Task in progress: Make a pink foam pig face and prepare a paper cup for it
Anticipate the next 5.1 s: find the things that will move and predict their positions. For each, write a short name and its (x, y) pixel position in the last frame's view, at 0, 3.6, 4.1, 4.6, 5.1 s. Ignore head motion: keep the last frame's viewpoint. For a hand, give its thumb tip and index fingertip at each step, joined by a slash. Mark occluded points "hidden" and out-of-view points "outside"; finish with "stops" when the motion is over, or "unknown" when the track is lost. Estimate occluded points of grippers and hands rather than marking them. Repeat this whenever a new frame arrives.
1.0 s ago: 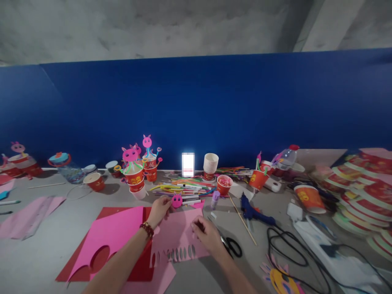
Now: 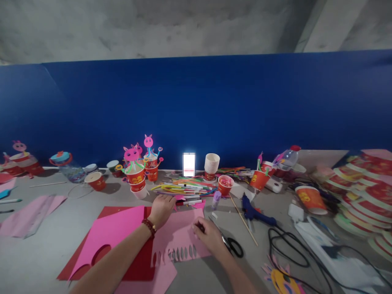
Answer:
right hand: (194, 226)/(195, 231) (165, 205)/(165, 202) (158, 207)/(157, 208) (186, 224)/(184, 226) (211, 162)/(210, 160)

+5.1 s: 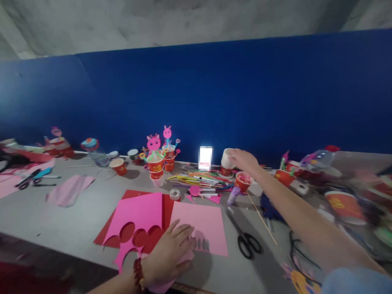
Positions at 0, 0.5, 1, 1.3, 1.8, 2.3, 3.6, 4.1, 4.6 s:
red paper cup: hidden hidden (204, 184) (197, 206) (198, 208) (196, 212) (197, 225) (195, 239) (196, 218)
black-handled scissors: (243, 237) (243, 237) (243, 237) (243, 237) (239, 233) (240, 238) (212, 214) (213, 215) (230, 213)
left hand: (187, 265)/(199, 243) (198, 272)/(203, 233) (188, 216)/(185, 191) (202, 210)/(201, 197) (198, 207)/(197, 198) (195, 205)/(194, 193) (193, 221)/(204, 212) (187, 232)/(205, 227) (194, 214)/(201, 206)
right hand: (229, 157)/(227, 155) (230, 157)/(232, 159) (211, 172)/(213, 178) (208, 201)/(207, 205) (245, 239)/(238, 228) (250, 246)/(235, 234) (218, 219)/(214, 221) (222, 210)/(218, 210) (226, 203)/(225, 205)

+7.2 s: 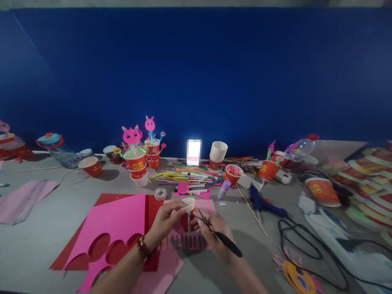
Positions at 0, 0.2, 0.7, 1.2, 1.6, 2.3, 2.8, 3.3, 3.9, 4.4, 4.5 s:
red paper cup: (189, 216) (187, 220) (186, 213) (187, 213) (182, 206) (183, 206) (183, 206) (189, 208) (187, 202) stops
black-handled scissors: (216, 234) (215, 236) (215, 231) (220, 243) (216, 226) (217, 227) (217, 226) (218, 235) (216, 239) (218, 237) (216, 235)

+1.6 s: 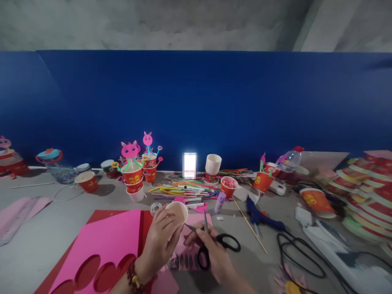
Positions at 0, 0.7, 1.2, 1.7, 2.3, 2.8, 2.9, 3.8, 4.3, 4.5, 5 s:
red paper cup: (176, 220) (177, 220) (178, 220) (184, 223) (182, 216) (186, 214) (183, 214) (193, 210) (193, 210) (196, 213) (190, 209)
black-handled scissors: (211, 241) (211, 242) (212, 240) (213, 251) (210, 255) (213, 253) (211, 251) (214, 247) (215, 243) (208, 252) (212, 244)
left hand: (179, 228)/(186, 229) (180, 226)/(185, 230) (180, 226)/(186, 227) (182, 223)/(185, 220) (182, 227)/(190, 223) (184, 225)/(187, 226) (184, 224)/(186, 227) (187, 226)/(188, 229) (189, 227)/(189, 231) (188, 226)/(188, 232) (186, 229)/(188, 232)
right hand: (197, 228)/(189, 236) (196, 232)/(189, 238) (197, 229)/(189, 237) (195, 235)/(187, 233) (195, 234)/(187, 235) (196, 233)/(190, 234) (196, 234)/(190, 234) (197, 231)/(191, 239) (197, 228)/(192, 236) (194, 237)/(189, 237) (195, 229)/(191, 239)

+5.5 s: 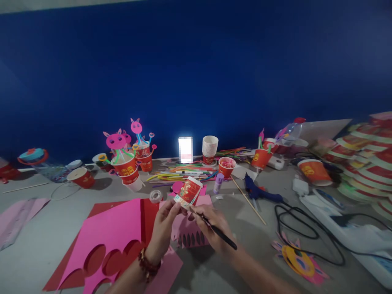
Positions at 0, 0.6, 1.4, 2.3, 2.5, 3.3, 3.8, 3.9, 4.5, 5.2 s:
red paper cup: (189, 193) (185, 194) (183, 198) (180, 209) (180, 210) (183, 218) (183, 225) (183, 227) (181, 233) (184, 240)
black-handled scissors: (212, 227) (214, 220) (218, 222) (212, 229) (213, 226) (213, 214) (211, 214) (210, 214) (209, 217) (208, 219)
left hand: (181, 204)/(185, 208) (187, 211)/(188, 205) (180, 219)/(168, 186) (183, 216)/(185, 196) (184, 216)/(186, 196) (186, 216)/(185, 198) (189, 218)/(192, 204) (189, 218)/(194, 207) (188, 222)/(195, 214) (188, 223)/(195, 217)
right hand: (196, 216)/(190, 217) (197, 209)/(194, 218) (201, 212)/(197, 215) (201, 214)/(195, 217) (202, 214)/(197, 219) (199, 210)/(204, 220) (197, 211)/(199, 221) (196, 212)/(198, 221) (195, 218)/(199, 227) (193, 223)/(200, 230)

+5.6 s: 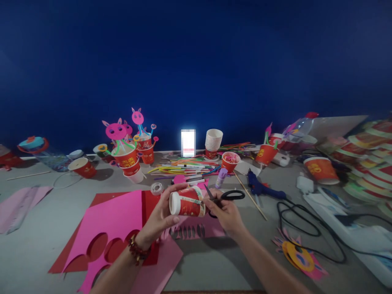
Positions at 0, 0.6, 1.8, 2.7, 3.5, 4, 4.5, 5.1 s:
red paper cup: (187, 203) (179, 206) (177, 209) (175, 209) (173, 204) (177, 208) (179, 208) (175, 209)
black-handled scissors: (218, 200) (213, 207) (215, 220) (212, 215) (228, 209) (207, 229) (208, 232) (226, 210)
left hand: (181, 216)/(182, 185) (182, 209)/(185, 194) (181, 202)/(187, 201) (184, 211)/(175, 196) (175, 199)/(178, 193) (186, 207)/(183, 198) (188, 210)/(184, 199) (180, 208)/(183, 198)
right hand: (204, 199)/(208, 207) (199, 206)/(204, 214) (197, 220)/(198, 223) (198, 210)/(204, 223) (209, 202)/(206, 195) (203, 214)/(195, 214) (200, 215)/(199, 220) (204, 204)/(207, 211)

